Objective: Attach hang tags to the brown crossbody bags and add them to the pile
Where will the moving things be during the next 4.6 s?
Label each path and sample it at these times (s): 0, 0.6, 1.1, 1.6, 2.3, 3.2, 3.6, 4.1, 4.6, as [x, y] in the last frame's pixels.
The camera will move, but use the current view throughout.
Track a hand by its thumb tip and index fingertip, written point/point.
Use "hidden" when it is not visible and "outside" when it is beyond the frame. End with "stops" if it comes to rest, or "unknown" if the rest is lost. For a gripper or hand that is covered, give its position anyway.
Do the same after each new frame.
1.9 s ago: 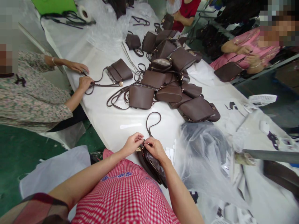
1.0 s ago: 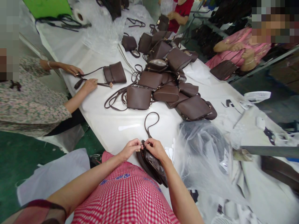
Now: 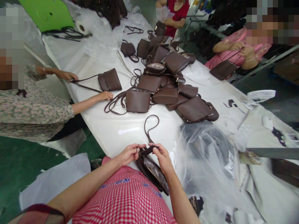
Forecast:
brown crossbody bag: [153, 170] [145, 169] [145, 169] [145, 167] [159, 187] [167, 201] [154, 182] [158, 198] [151, 176]
left hand: [140, 149]/[142, 148] [134, 146]/[137, 146] [132, 151]/[135, 148] unknown
right hand: [153, 148]/[151, 148] [139, 146]/[137, 147] [137, 158]/[137, 150] [145, 171]/[145, 160] [170, 162]/[171, 148] outside outside/[215, 214] [172, 178]/[169, 181] [184, 204]/[179, 209]

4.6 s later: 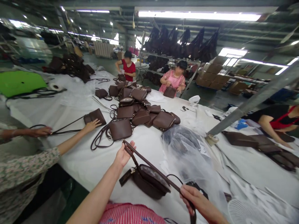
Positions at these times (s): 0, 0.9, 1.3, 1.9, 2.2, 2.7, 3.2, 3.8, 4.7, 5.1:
brown crossbody bag: [150, 182] [152, 184] [153, 182] [153, 178] [153, 177] [155, 178] [157, 180] [158, 177] stops
white paper strip: hidden hidden hidden hidden hidden hidden hidden hidden [168, 166] [181, 180]
left hand: [126, 141]/[127, 145] [141, 149]/[139, 152] [148, 148]/[147, 156] [158, 160]/[153, 152] [157, 165]/[154, 164] [159, 176]/[160, 175] [157, 163]/[154, 163] [154, 164]/[151, 165] [152, 161]/[149, 163] [157, 159]/[153, 160]
right hand: [178, 186]/[181, 198] [169, 161]/[173, 170] [150, 161]/[153, 167] [166, 157]/[166, 160] [169, 156]/[169, 159] [160, 166]/[159, 164] [193, 184]/[190, 181] [174, 173]/[171, 170] [172, 173]/[170, 169] [177, 172]/[177, 172]

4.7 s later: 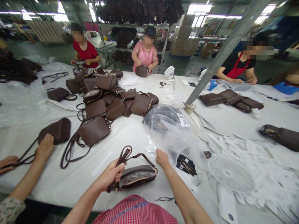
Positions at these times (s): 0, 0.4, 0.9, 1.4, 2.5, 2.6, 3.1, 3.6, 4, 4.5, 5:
brown crossbody bag: [136, 177] [138, 177] [136, 188] [134, 188] [134, 191] [134, 191] [135, 194] [135, 192] [137, 189] [136, 187] [132, 189]
white paper strip: [155, 151] [165, 166] [146, 172] [141, 174] [147, 188] [151, 187] [148, 193] [145, 199] [142, 178] [140, 179] [138, 180]
left hand: [127, 164]/[127, 165] [133, 159]/[131, 160] [139, 165]/[137, 163] [138, 166]/[135, 162] [133, 170]/[131, 166] [133, 170]/[132, 166] [139, 181]/[143, 173] [143, 181]/[146, 162] [143, 179]/[142, 157] [140, 165]/[144, 166] [137, 166]/[137, 173]
right hand: [159, 156]/[156, 153] [159, 160]/[160, 158] [141, 173]/[144, 170] [144, 171]/[145, 169] [142, 168]/[144, 167] [142, 169]/[145, 166] [137, 177]/[137, 174] [139, 175]/[142, 174] [142, 168]/[144, 164] [139, 168]/[143, 166] [135, 191]/[133, 173]

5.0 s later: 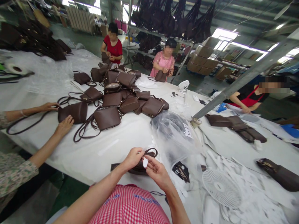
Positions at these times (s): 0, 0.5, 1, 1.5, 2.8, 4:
brown crossbody bag: [140, 168] [144, 169] [145, 170] [145, 170] [149, 168] [145, 164]
white paper strip: [145, 162] [151, 158] [151, 162] [152, 164] [154, 148] [149, 160]
left hand: [145, 152]/[144, 158] [147, 158]/[152, 153] [147, 164]/[151, 164] [148, 164]/[150, 165] [144, 164]/[146, 165] [148, 172]/[146, 172]
right hand: [144, 168]/[143, 156] [151, 159]/[150, 164] [152, 160]/[152, 157] [156, 157]/[154, 160] [154, 156]/[156, 138] [152, 162]/[148, 159]

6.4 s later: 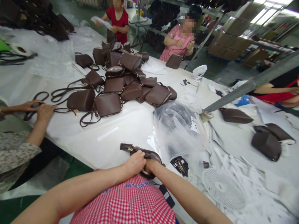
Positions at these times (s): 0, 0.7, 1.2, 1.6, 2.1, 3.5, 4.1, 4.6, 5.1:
brown crossbody bag: [148, 162] [148, 166] [149, 165] [148, 165] [150, 165] [147, 163] [145, 162] [142, 159] [145, 165]
left hand: [145, 163]/[142, 164] [145, 168]/[143, 165] [153, 169]/[156, 170] [150, 159]/[151, 161] [147, 158]/[149, 156] [150, 188]/[151, 190] [153, 172]/[156, 174] [150, 164]/[150, 166] [140, 151]/[139, 153]
right hand: [141, 171]/[140, 170] [163, 180]/[161, 169] [159, 179]/[156, 164] [154, 175]/[154, 163] [162, 173]/[159, 170] [158, 178]/[159, 171] [155, 184]/[164, 171] [150, 171]/[152, 169] [155, 177]/[156, 178]

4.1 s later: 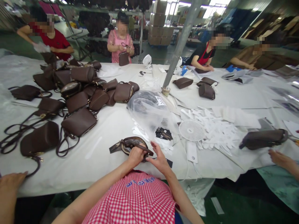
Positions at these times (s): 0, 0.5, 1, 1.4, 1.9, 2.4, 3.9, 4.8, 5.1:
brown crossbody bag: [135, 148] [132, 148] [136, 150] [139, 146] [132, 148] [132, 149] [135, 153] [138, 155] [145, 154]
left hand: [145, 151]/[147, 151] [139, 147]/[140, 148] [127, 142]/[127, 145] [129, 145]/[129, 146] [129, 152]/[130, 142] [127, 149]/[131, 142] [131, 149]/[133, 145] [138, 155]/[139, 146] [138, 151]/[139, 147]
right hand: [149, 158]/[150, 144] [142, 152]/[143, 150] [149, 155]/[149, 154] [151, 147]/[147, 140] [137, 148]/[132, 141] [136, 147]/[132, 142] [132, 148]/[129, 148] [144, 153]/[144, 156] [148, 165]/[145, 164]

